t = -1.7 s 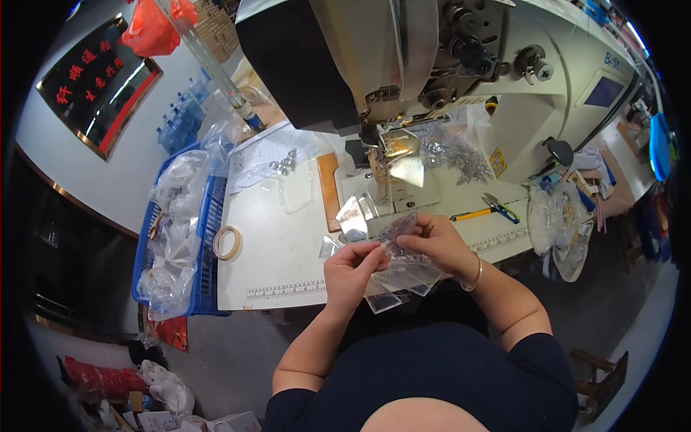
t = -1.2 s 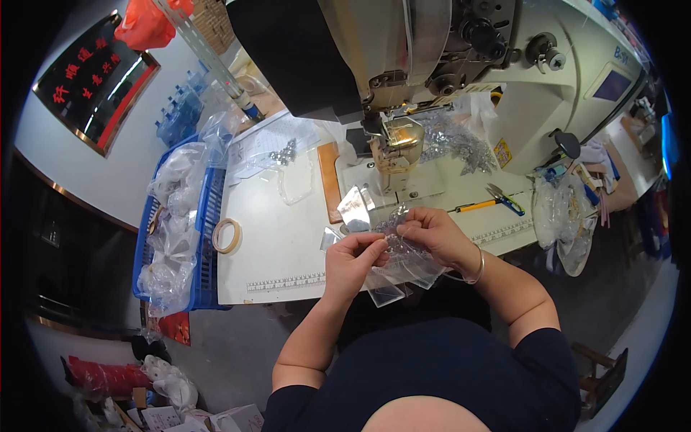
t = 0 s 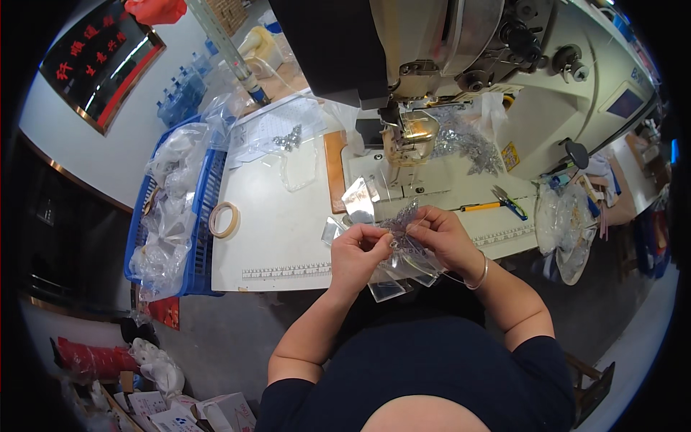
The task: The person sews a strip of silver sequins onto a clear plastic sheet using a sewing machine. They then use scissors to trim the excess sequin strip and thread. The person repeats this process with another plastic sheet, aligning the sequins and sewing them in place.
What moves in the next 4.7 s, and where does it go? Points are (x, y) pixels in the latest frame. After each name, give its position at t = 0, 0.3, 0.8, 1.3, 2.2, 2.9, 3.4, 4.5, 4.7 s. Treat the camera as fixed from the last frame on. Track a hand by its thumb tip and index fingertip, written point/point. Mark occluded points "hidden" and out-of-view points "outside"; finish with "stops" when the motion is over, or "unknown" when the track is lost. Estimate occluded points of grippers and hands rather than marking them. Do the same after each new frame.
clear plastic sheet with silver sequin ornament: (401, 231) (402, 231) (403, 231) (399, 230) (399, 230) (404, 246) (411, 249) stops
left hand: (389, 236)/(386, 235) (388, 235)/(384, 235) (392, 237)/(388, 235) (391, 238)/(384, 225) (396, 239)/(396, 233) (397, 247)/(398, 246) (400, 248)/(401, 247) (402, 244)/(403, 243) (404, 250)/(407, 246)
right hand: (410, 229)/(405, 222) (414, 227)/(408, 221) (410, 234)/(407, 219) (405, 235)/(406, 224) (403, 237)/(405, 220) (419, 229)/(414, 221) (419, 236)/(416, 212) (418, 238)/(415, 230) (419, 227)/(416, 218)

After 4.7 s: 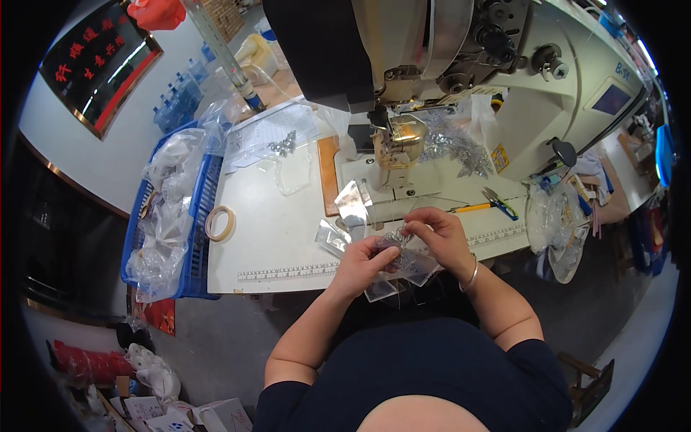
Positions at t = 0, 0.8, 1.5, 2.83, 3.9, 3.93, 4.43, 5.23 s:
clear plastic sheet with silver sequin ornament: (403, 248) (400, 253) (398, 254) (383, 238) (385, 240) stops
left hand: (395, 251)/(399, 247) (395, 261)/(393, 248) (392, 257)/(392, 250) (381, 246)/(377, 236) (383, 253)/(384, 239) (382, 254)/(384, 238) (378, 250)/(384, 232) (379, 243)/(380, 227)
right hand: (409, 228)/(406, 219) (405, 235)/(406, 223) (404, 237)/(407, 227) (411, 217)/(426, 186) (398, 227)/(407, 216) (399, 227)/(408, 216) (399, 227)/(408, 217) (393, 238)/(394, 228)

